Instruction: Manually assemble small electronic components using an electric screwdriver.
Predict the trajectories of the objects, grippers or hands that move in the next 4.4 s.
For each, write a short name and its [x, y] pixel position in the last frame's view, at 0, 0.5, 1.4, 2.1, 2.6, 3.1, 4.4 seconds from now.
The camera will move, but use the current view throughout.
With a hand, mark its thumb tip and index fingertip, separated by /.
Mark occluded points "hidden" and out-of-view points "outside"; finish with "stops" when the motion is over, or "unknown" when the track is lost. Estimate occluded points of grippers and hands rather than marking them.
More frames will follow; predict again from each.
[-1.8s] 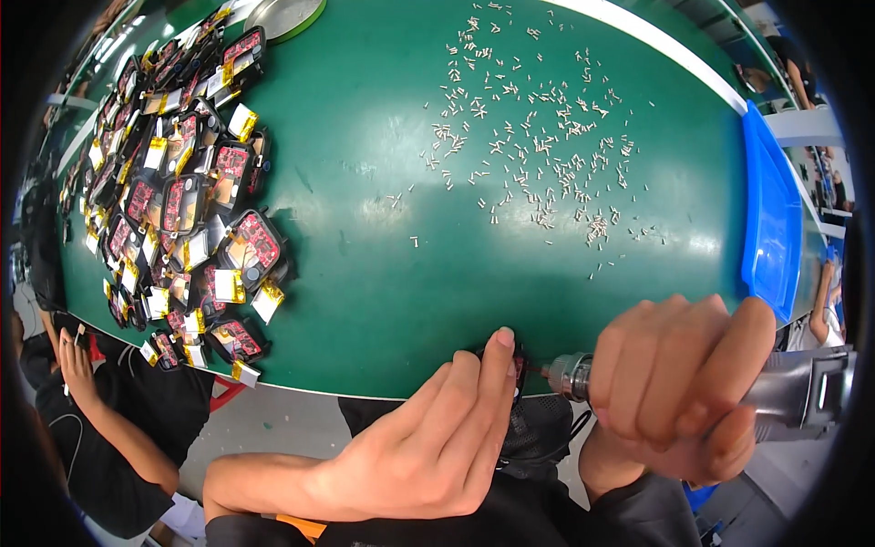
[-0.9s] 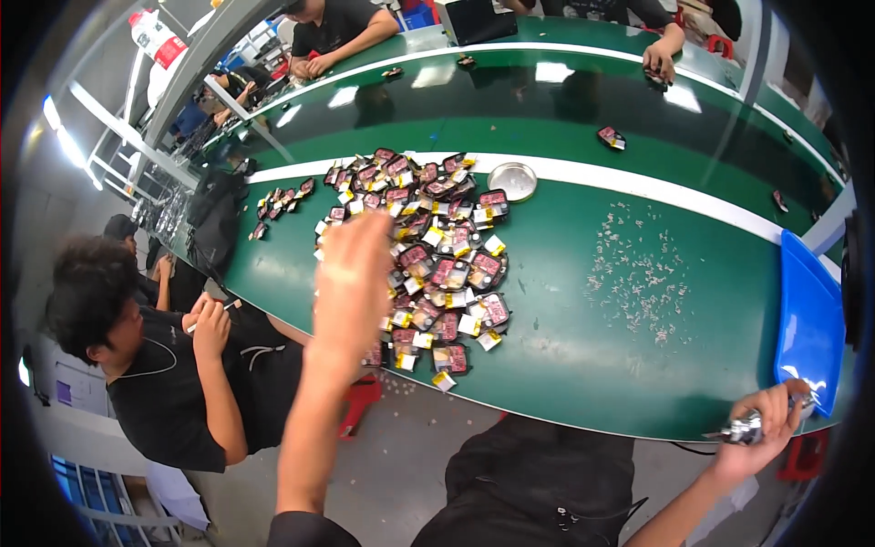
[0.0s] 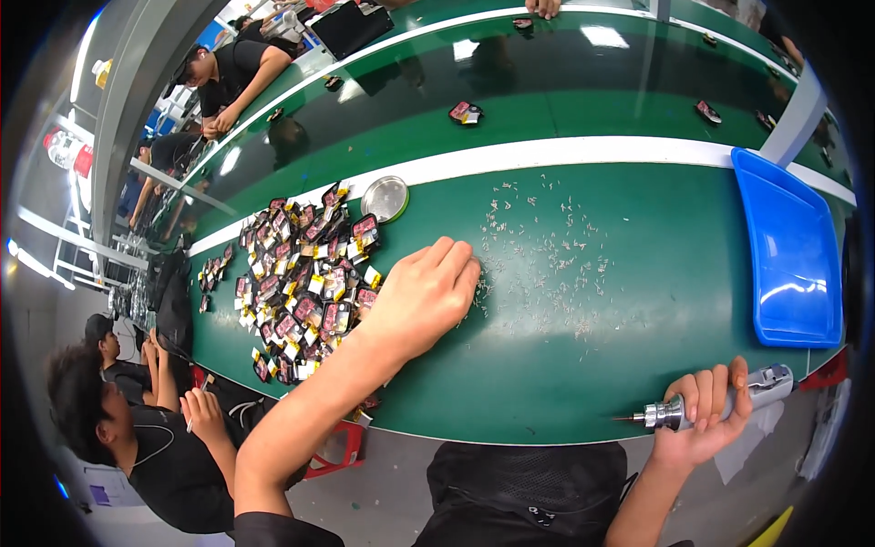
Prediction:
silver electric screwdriver: [718, 401] [693, 416] [623, 470] [657, 426] [645, 410] [650, 401] [641, 465]
black casing with red circuit board: [465, 114] [465, 114] [465, 114] [465, 114] [405, 131] [453, 201] [529, 422]
left hand: [460, 278]/[468, 267] [493, 442]/[490, 442] [492, 465]/[503, 467] [454, 401]/[450, 384] [408, 150]/[390, 126] [435, 234]/[456, 184] [505, 445]/[521, 414]
right hand: [746, 380]/[738, 385] [738, 387]/[729, 388] [668, 471]/[658, 464] [694, 401]/[679, 406] [654, 393]/[640, 399] [652, 389]/[639, 398] [625, 477]/[617, 472]

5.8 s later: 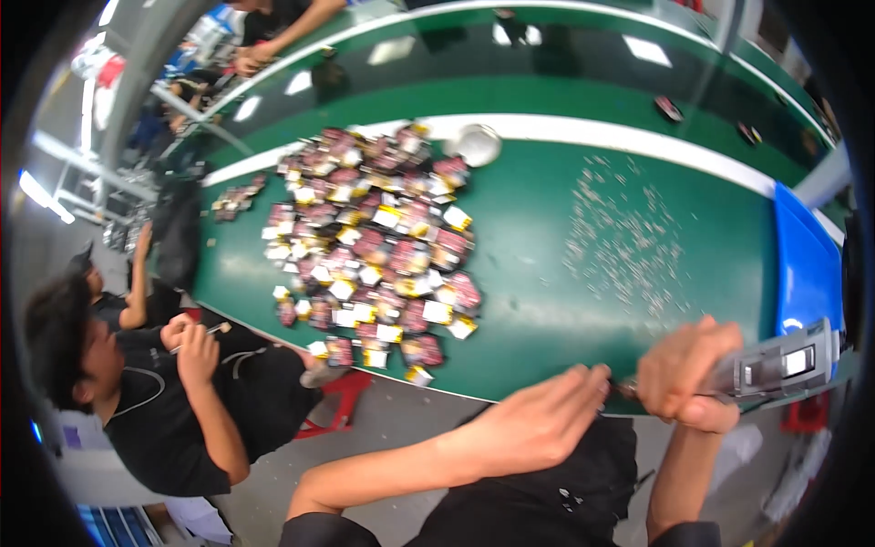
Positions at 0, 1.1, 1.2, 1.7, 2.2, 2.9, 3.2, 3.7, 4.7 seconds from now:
silver electric screwdriver: [731, 372] [727, 380] [728, 380] [728, 385] [729, 427] [730, 428] [733, 434] [734, 397] [715, 383]
black casing with red circuit board: [667, 108] [667, 108] [667, 108] [667, 108] [667, 108] [667, 108] [667, 108] [667, 108] [628, 258]
left hand: [569, 419]/[596, 383] [527, 285]/[537, 275] [532, 284]/[542, 276] [565, 399]/[574, 396] [581, 448]/[589, 452] [595, 451]/[598, 457] [599, 453]/[593, 458] [569, 302]/[568, 280] [568, 303]/[608, 244]
right hand: [684, 414]/[681, 402] [724, 375]/[718, 369] [725, 376]/[719, 370] [735, 376]/[728, 370] [764, 412]/[756, 408] [767, 413]/[759, 408] [762, 429]/[753, 424] [756, 389]/[748, 386] [723, 375]/[711, 379]

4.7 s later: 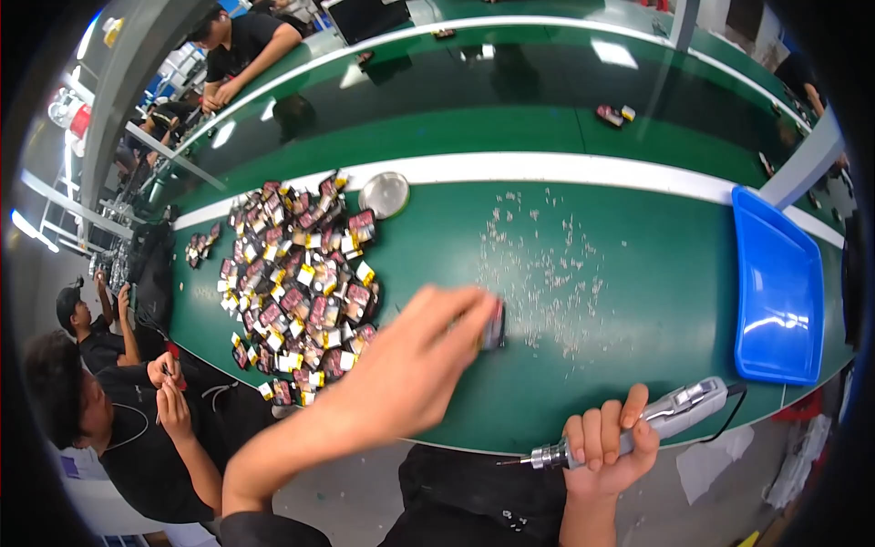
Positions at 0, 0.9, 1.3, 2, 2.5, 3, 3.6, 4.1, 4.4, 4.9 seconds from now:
silver electric screwdriver: [636, 428] [554, 480] [559, 478] [588, 435] [563, 442] [577, 458] [641, 430] [639, 435] [639, 441] [605, 492]
black casing with red circuit board: [492, 324] [505, 430] [507, 432] [508, 441] [507, 440] [492, 427] hidden hidden hidden hidden
left hand: [460, 355]/[495, 298] [474, 451]/[486, 427] [480, 454]/[485, 430] [465, 463]/[482, 436] [469, 468]/[480, 432] [448, 458]/[466, 423] [304, 308]/[298, 278] [435, 345]/[444, 327] [437, 384]/[435, 386] [461, 493]/[468, 495]
right hand: [646, 420]/[631, 424] [522, 476]/[513, 470] [523, 479]/[516, 470] [637, 432]/[610, 437] [554, 451]/[564, 448] [546, 486]/[562, 465] [644, 415]/[635, 412] [647, 417]/[638, 419] [651, 423]/[641, 424] [655, 487]/[648, 478]

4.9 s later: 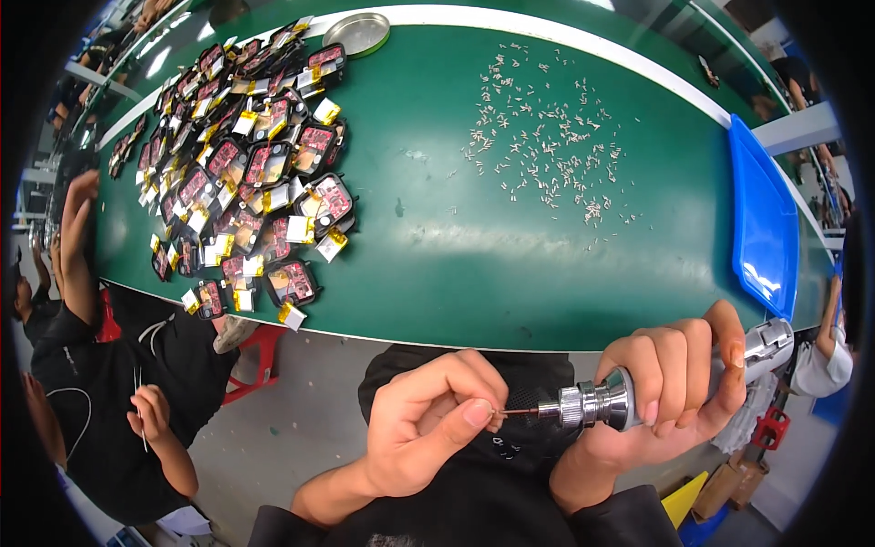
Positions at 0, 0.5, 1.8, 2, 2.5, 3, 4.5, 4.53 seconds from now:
silver electric screwdriver: [684, 380] [680, 384] [660, 315] [660, 311] [606, 379] [587, 371] [675, 267] [677, 268]
black casing with red circuit board: hidden hidden outside [528, 134] [498, 317] [512, 315] stops
left hand: [485, 408]/[493, 410] [498, 390]/[494, 393] [457, 3]/outside [481, 193]/[499, 129] [463, 341]/[490, 300] [474, 354]/[493, 310] [466, 363]/[484, 317] [467, 363]/[487, 315]
right hand: [743, 364]/[733, 354] [729, 370]/[723, 361] [656, 305]/[642, 303] [656, 303]/[643, 308] [593, 387]/[579, 386] [544, 376]/[532, 367] [606, 295]/[620, 290] [614, 298]/[623, 290]

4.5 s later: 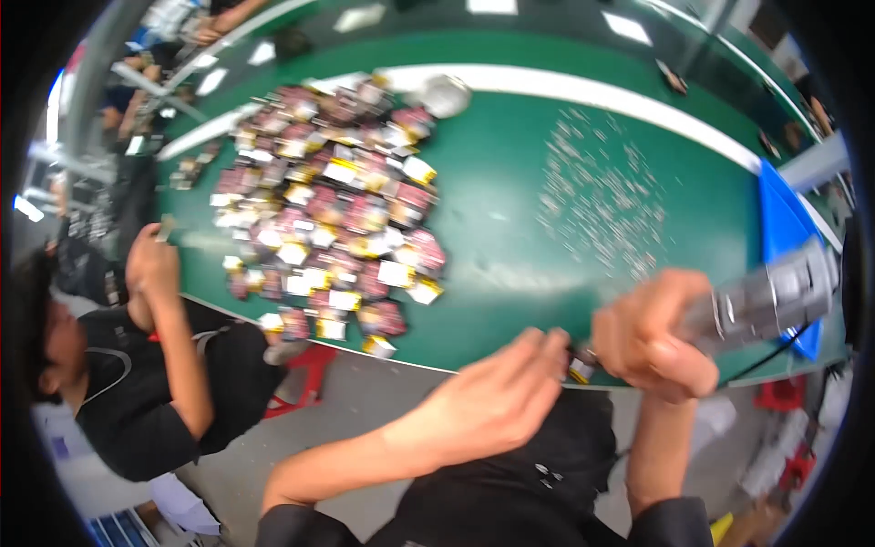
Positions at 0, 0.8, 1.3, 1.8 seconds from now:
silver electric screwdriver: [700, 323] [700, 352] [702, 356] [721, 395]
left hand: [528, 397]/[549, 356] [494, 255]/[509, 232] [500, 250]/[513, 241] [555, 416]/[559, 409]
right hand: [653, 345]/[660, 339] [697, 346]/[687, 344] [693, 353]/[682, 355] [742, 381]/[734, 381]

